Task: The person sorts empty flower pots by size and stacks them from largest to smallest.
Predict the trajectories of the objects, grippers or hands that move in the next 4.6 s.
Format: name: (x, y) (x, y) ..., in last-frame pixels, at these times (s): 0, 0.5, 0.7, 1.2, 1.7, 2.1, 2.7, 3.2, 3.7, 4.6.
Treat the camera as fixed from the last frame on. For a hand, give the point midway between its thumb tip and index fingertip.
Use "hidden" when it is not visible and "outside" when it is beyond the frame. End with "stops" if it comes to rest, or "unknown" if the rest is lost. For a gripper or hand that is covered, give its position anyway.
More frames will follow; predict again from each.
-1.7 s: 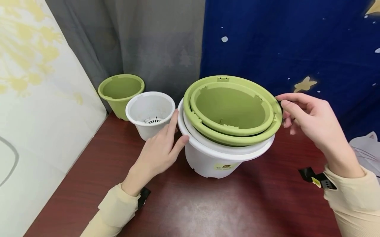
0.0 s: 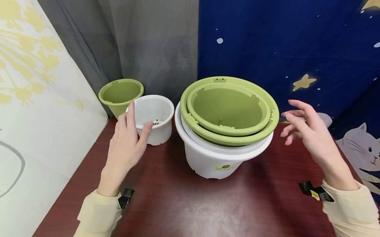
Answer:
left hand: (137, 112) (128, 110) (126, 110) (123, 110) (122, 110) (123, 110) (126, 111) (130, 113) (126, 113) (118, 116)
right hand: (285, 107) (278, 111) (276, 112) (274, 114) (268, 116) (264, 118) (265, 119) (265, 117) stops

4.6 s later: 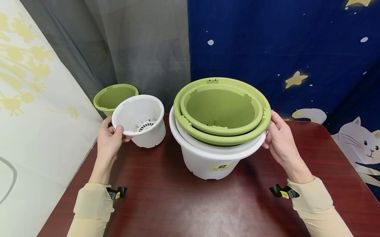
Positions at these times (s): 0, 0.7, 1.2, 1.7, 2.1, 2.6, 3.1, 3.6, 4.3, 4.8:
small white flower pot: (141, 121) (137, 116) (136, 111) (132, 106) (130, 99) (127, 91) (122, 82) (119, 73) (120, 59) (130, 51)
left hand: (113, 121) (107, 116) (102, 110) (96, 102) (92, 96) (87, 89) (80, 83) (74, 75) (71, 63) (78, 55)

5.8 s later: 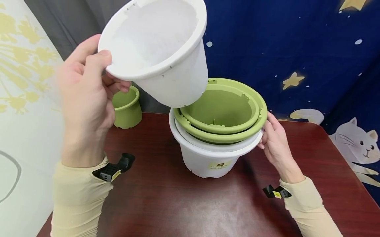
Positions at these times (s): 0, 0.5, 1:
small white flower pot: (158, 47) (175, 46) (184, 49)
left hand: (106, 45) (123, 43) (135, 45)

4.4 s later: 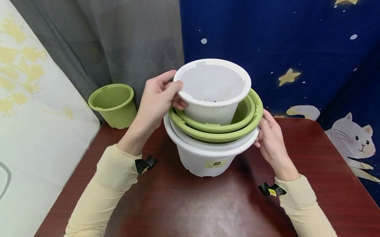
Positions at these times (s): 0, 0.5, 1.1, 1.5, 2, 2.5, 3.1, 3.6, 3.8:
small white flower pot: (212, 95) (214, 101) (215, 103) (216, 106) (216, 107) stops
left hand: (180, 80) (183, 84) (185, 88) (186, 85) (189, 90) (183, 94) (180, 96) stops

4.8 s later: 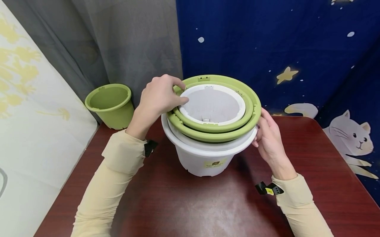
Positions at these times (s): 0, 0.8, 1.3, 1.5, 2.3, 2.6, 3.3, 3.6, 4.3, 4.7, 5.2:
left hand: (182, 93) (175, 84) (162, 75) (152, 72) (133, 75) (125, 77) (109, 84) (103, 86) (94, 92) (90, 96) (88, 104)

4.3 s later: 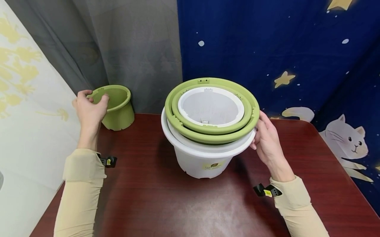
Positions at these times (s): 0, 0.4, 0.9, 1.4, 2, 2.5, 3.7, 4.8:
small green flower pot: (112, 107) (112, 107) (112, 107) (110, 106) (111, 105) (111, 107) (105, 101) (122, 88)
left hand: (94, 92) (91, 96) (88, 105) (89, 110) (92, 109) (91, 109) (83, 104) (78, 91)

